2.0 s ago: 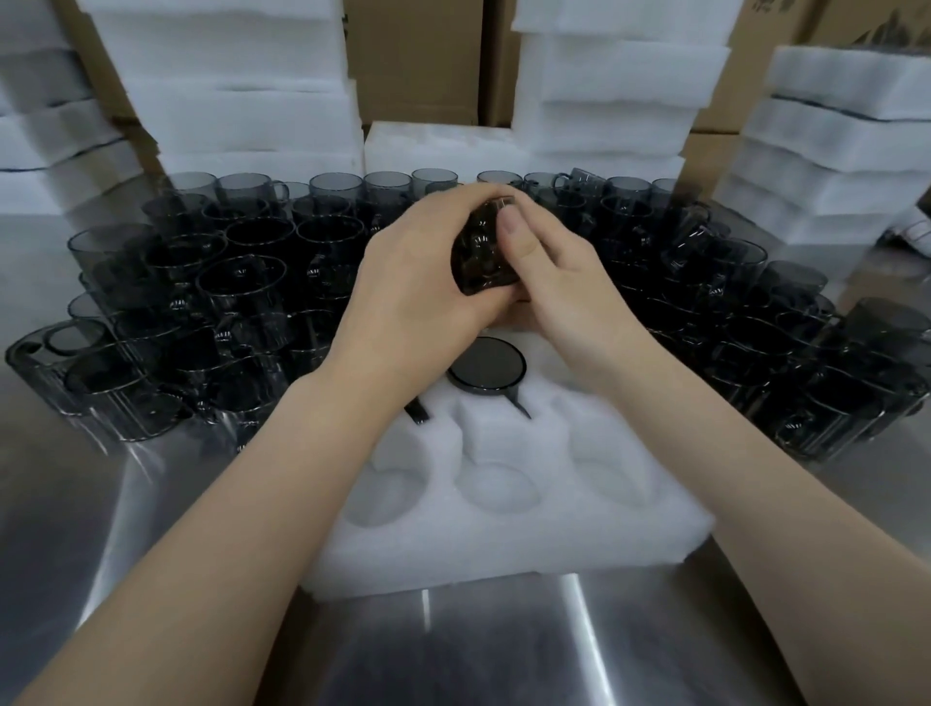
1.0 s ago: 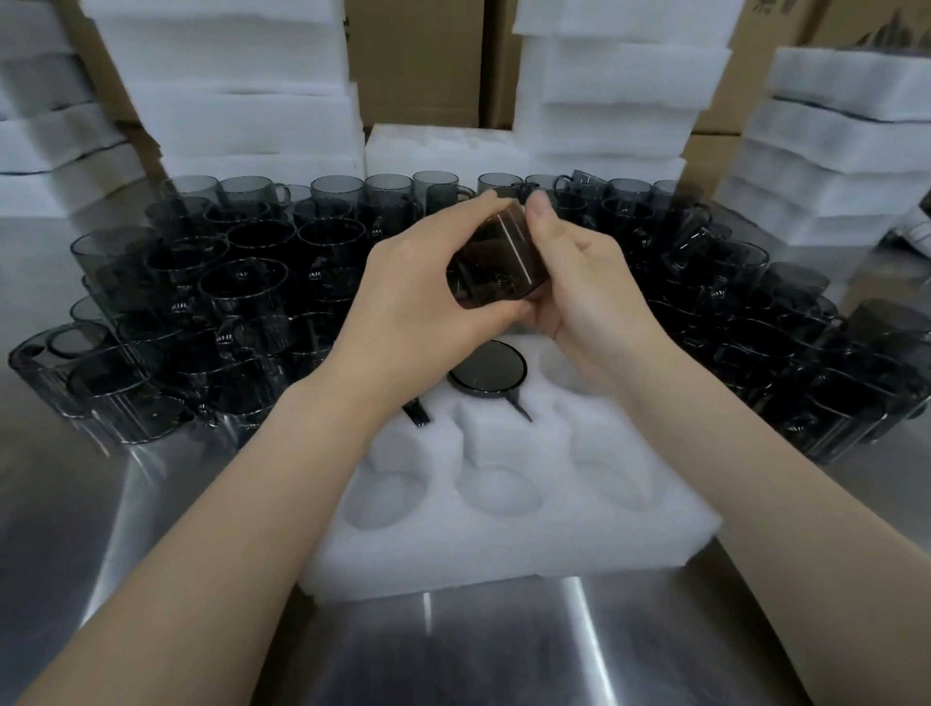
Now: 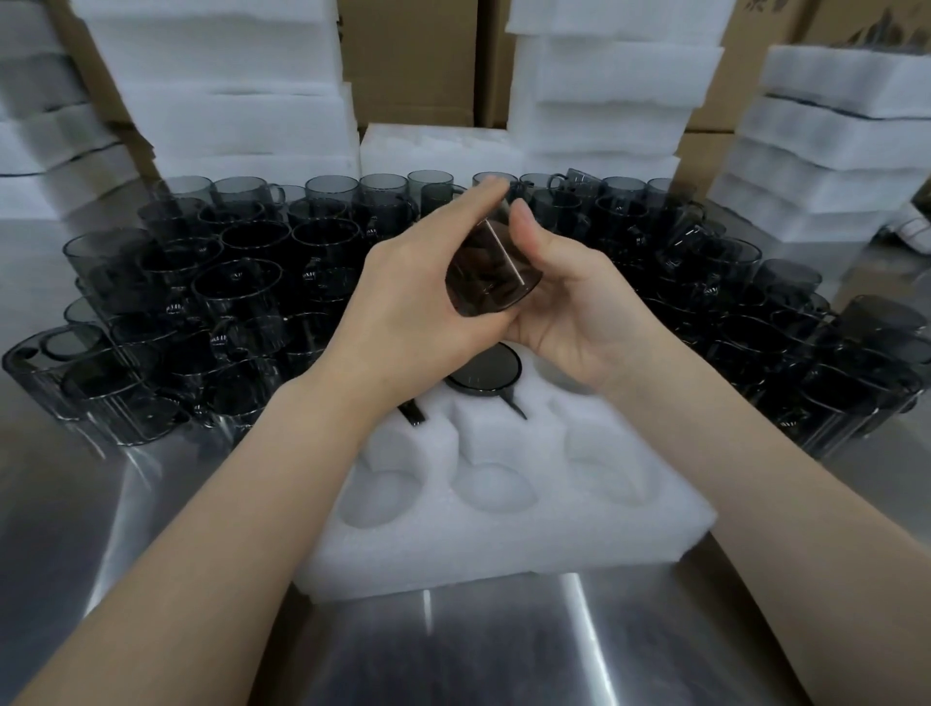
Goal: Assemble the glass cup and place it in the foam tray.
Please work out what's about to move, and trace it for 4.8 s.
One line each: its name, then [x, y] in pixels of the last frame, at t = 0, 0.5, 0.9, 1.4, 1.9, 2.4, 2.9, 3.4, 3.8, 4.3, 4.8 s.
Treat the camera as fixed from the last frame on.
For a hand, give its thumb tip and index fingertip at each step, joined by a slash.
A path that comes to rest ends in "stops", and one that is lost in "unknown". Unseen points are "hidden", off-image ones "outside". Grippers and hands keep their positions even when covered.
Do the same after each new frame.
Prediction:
smoky glass cup with handle: [492, 268] [503, 270] [491, 269] [489, 273] [555, 325] [574, 346] [573, 355] [572, 365] stops
smoky glass cup with handle: hidden hidden hidden hidden hidden hidden hidden hidden hidden [399, 307] [458, 250]
left hand: [513, 300]/[502, 183] [507, 311]/[528, 192] [517, 313]/[509, 197] [509, 311]/[514, 199] [459, 280]/[473, 200] [464, 296]/[503, 275] [464, 294]/[505, 290] [386, 242]/[427, 227] [318, 223]/[350, 204] [318, 226]/[345, 205] [434, 261]/[412, 191]
right hand: [504, 211]/[450, 231] [517, 208]/[475, 215] [513, 220]/[519, 226] [502, 221]/[492, 191] [520, 312]/[515, 298] [529, 352]/[533, 326] [522, 345]/[493, 300] [539, 260]/[496, 258] [393, 327]/[366, 316] [397, 333]/[433, 332] [447, 240]/[467, 191]

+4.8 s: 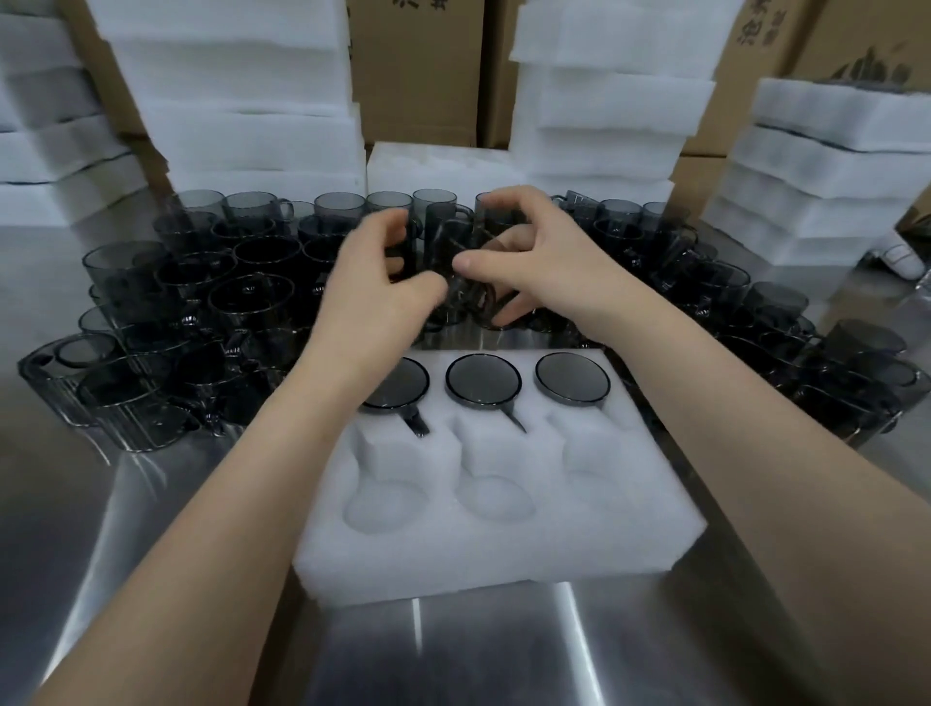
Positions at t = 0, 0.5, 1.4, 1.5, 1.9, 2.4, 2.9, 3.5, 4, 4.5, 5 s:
smoky glass cup with handle: [463, 269] [468, 275] [458, 272] [459, 274] [479, 297] [462, 253] [483, 299] [477, 282] [456, 256] [449, 251] [464, 266]
left hand: [441, 281]/[420, 213] [493, 315]/[492, 242] [481, 315]/[482, 240] [485, 320]/[481, 245] [505, 339]/[496, 264] [495, 279]/[453, 235] [507, 345]/[500, 252] [507, 317]/[496, 245] [490, 290]/[438, 230] [485, 279]/[443, 193] [489, 266]/[446, 257]
right hand: [453, 260]/[472, 213] [461, 290]/[468, 237] [492, 287]/[468, 237] [481, 295]/[469, 244] [474, 254]/[504, 269] [508, 240]/[460, 236] [493, 246]/[509, 269] [493, 267]/[488, 249] [493, 245]/[484, 287] [495, 259]/[490, 297] [518, 236]/[510, 271]

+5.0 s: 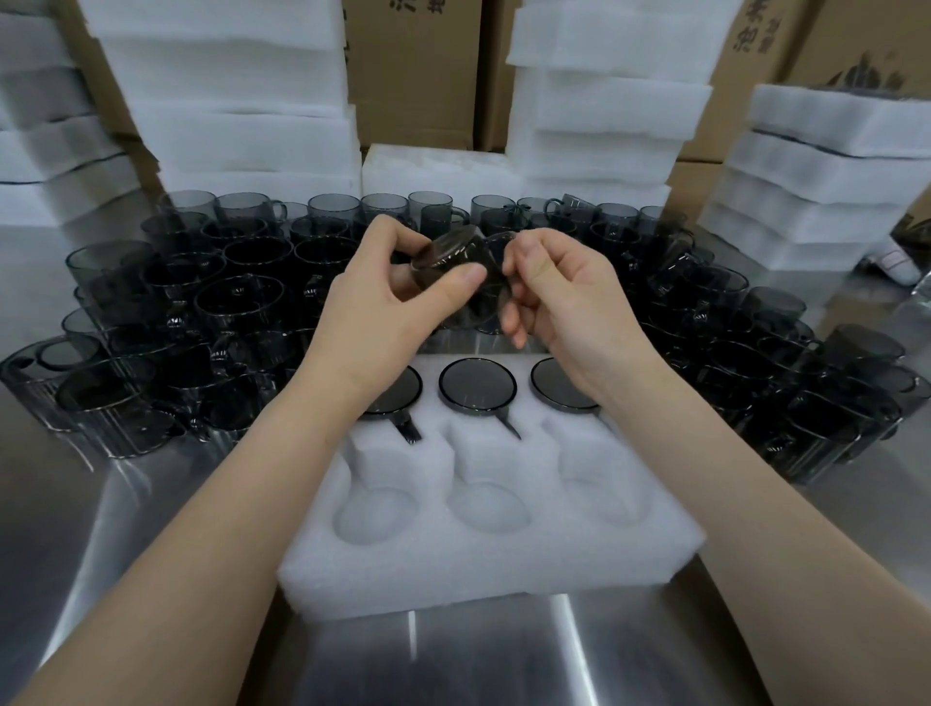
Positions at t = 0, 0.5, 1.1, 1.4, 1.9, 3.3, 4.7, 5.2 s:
smoky glass cup with handle: [458, 268] [456, 273] [458, 265] [492, 266] [478, 281] [500, 272] [489, 301] [472, 281]
left hand: [483, 267]/[440, 258] [497, 308]/[448, 234] [505, 311]/[420, 243] [519, 309]/[478, 218] [516, 314]/[493, 230] [510, 318]/[514, 204] [484, 347]/[517, 209] [470, 336]/[456, 143]
right hand: [513, 237]/[505, 273] [493, 249]/[515, 281] [472, 253]/[460, 244] [504, 226]/[486, 229] [492, 232]/[483, 197] [521, 211]/[428, 243] [506, 238]/[517, 264] [429, 321]/[431, 219]

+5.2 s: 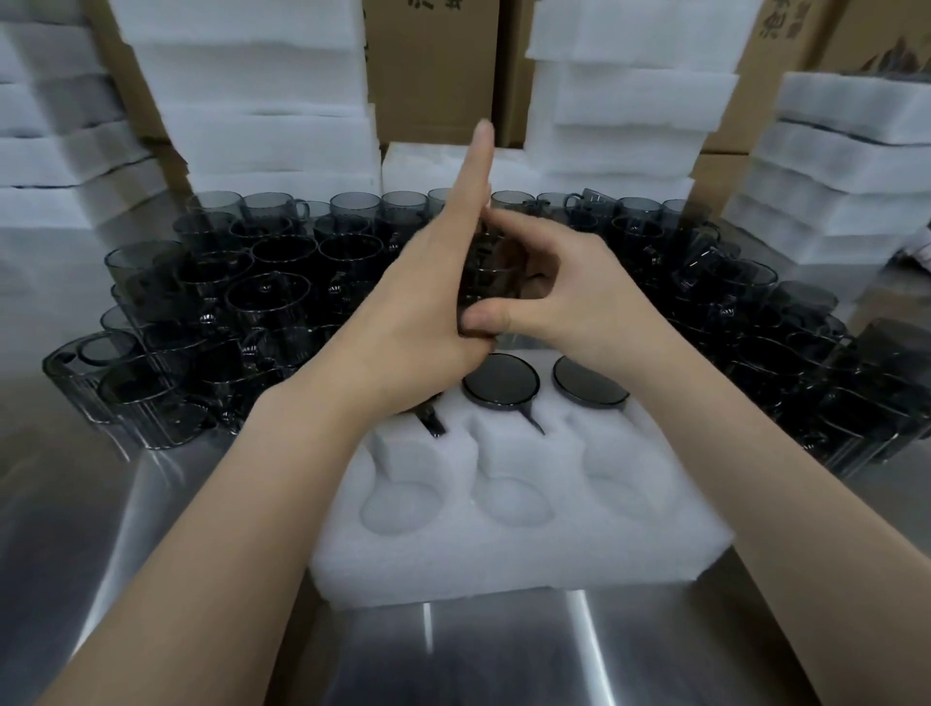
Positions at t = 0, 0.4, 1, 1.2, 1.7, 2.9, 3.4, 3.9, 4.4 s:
smoky glass cup with handle: [495, 277] [405, 429] [393, 459] [399, 465] [390, 486] [421, 453] stops
smoky glass cup with handle: hidden hidden hidden hidden [667, 373] [663, 372] [640, 273] [532, 278] [497, 284]
left hand: [493, 331]/[481, 139] [353, 229]/[388, 174] [382, 261]/[430, 226] [383, 268]/[435, 234] [388, 265]/[440, 236] [525, 390]/[535, 358] [485, 371]/[530, 353] [486, 310]/[497, 259] [531, 327]/[524, 256]
right hand: [454, 317]/[455, 215] [428, 466]/[374, 365] [383, 506]/[347, 397] [397, 514]/[336, 418] [342, 516]/[322, 405] [652, 417]/[607, 368] [627, 273]/[615, 234] [521, 247]/[523, 235] [488, 307]/[500, 255]

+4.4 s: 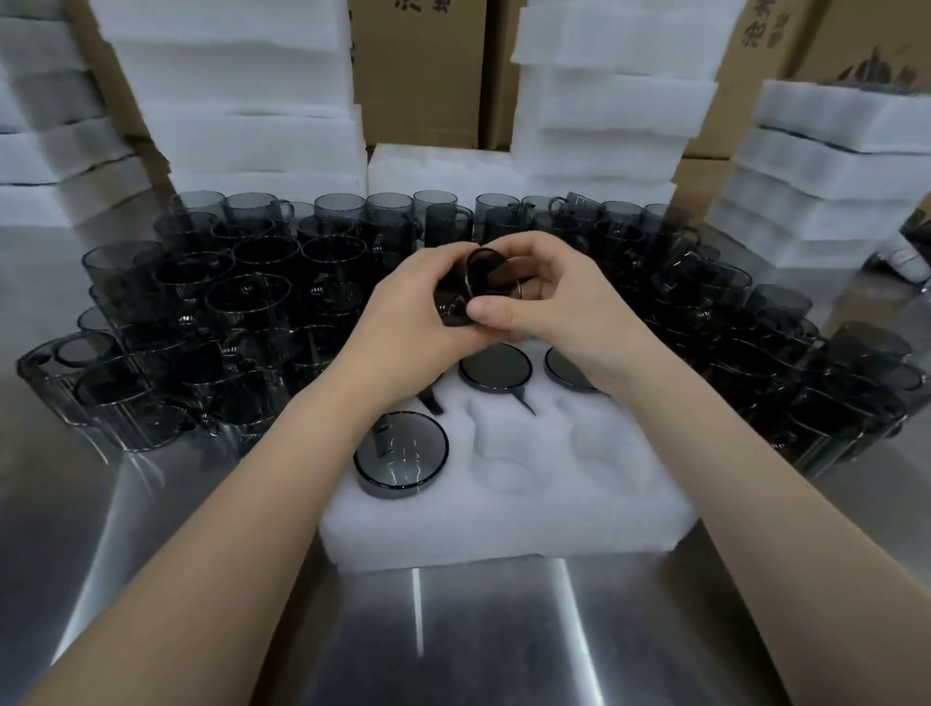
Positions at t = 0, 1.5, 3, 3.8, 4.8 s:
smoky glass cup with handle: [474, 288] [484, 281] [496, 283] [492, 297] [471, 257]
left hand: [511, 330]/[504, 260] [524, 316]/[480, 244] [519, 318]/[499, 245] [510, 335]/[498, 250] [499, 278]/[459, 229]
right hand: [468, 310]/[480, 258] [542, 222]/[502, 243] [534, 234]/[513, 248] [478, 284]/[504, 260] [503, 260]/[498, 250]

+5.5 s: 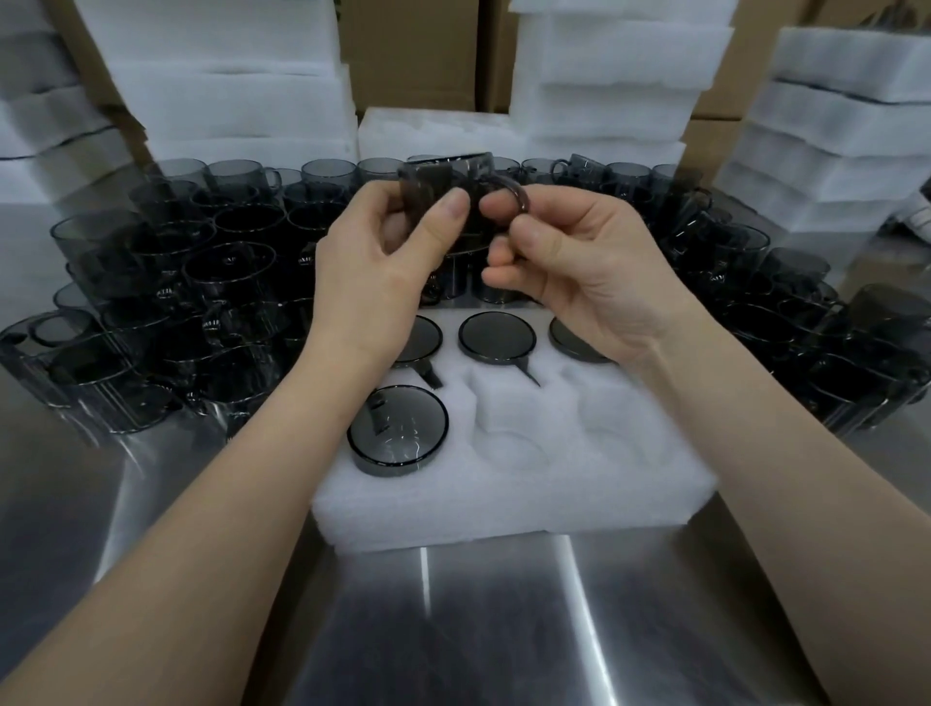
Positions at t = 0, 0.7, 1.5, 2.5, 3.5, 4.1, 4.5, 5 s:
smoky glass cup with handle: [448, 198] [466, 206] [463, 209] [515, 229] [501, 256] [512, 257] [513, 253] [486, 246]
left hand: [462, 194]/[447, 196] [507, 231]/[446, 192] [485, 200]/[447, 203] [516, 293]/[507, 177] [544, 303]/[509, 157] [525, 320]/[533, 171] [531, 283]/[506, 169] [462, 209]/[468, 175]
right hand: [505, 227]/[483, 212] [515, 177]/[518, 253] [538, 170]/[499, 176] [542, 166]/[480, 190] [507, 202]/[463, 208] [528, 182]/[475, 186] [533, 182]/[501, 216] [499, 211]/[501, 182]

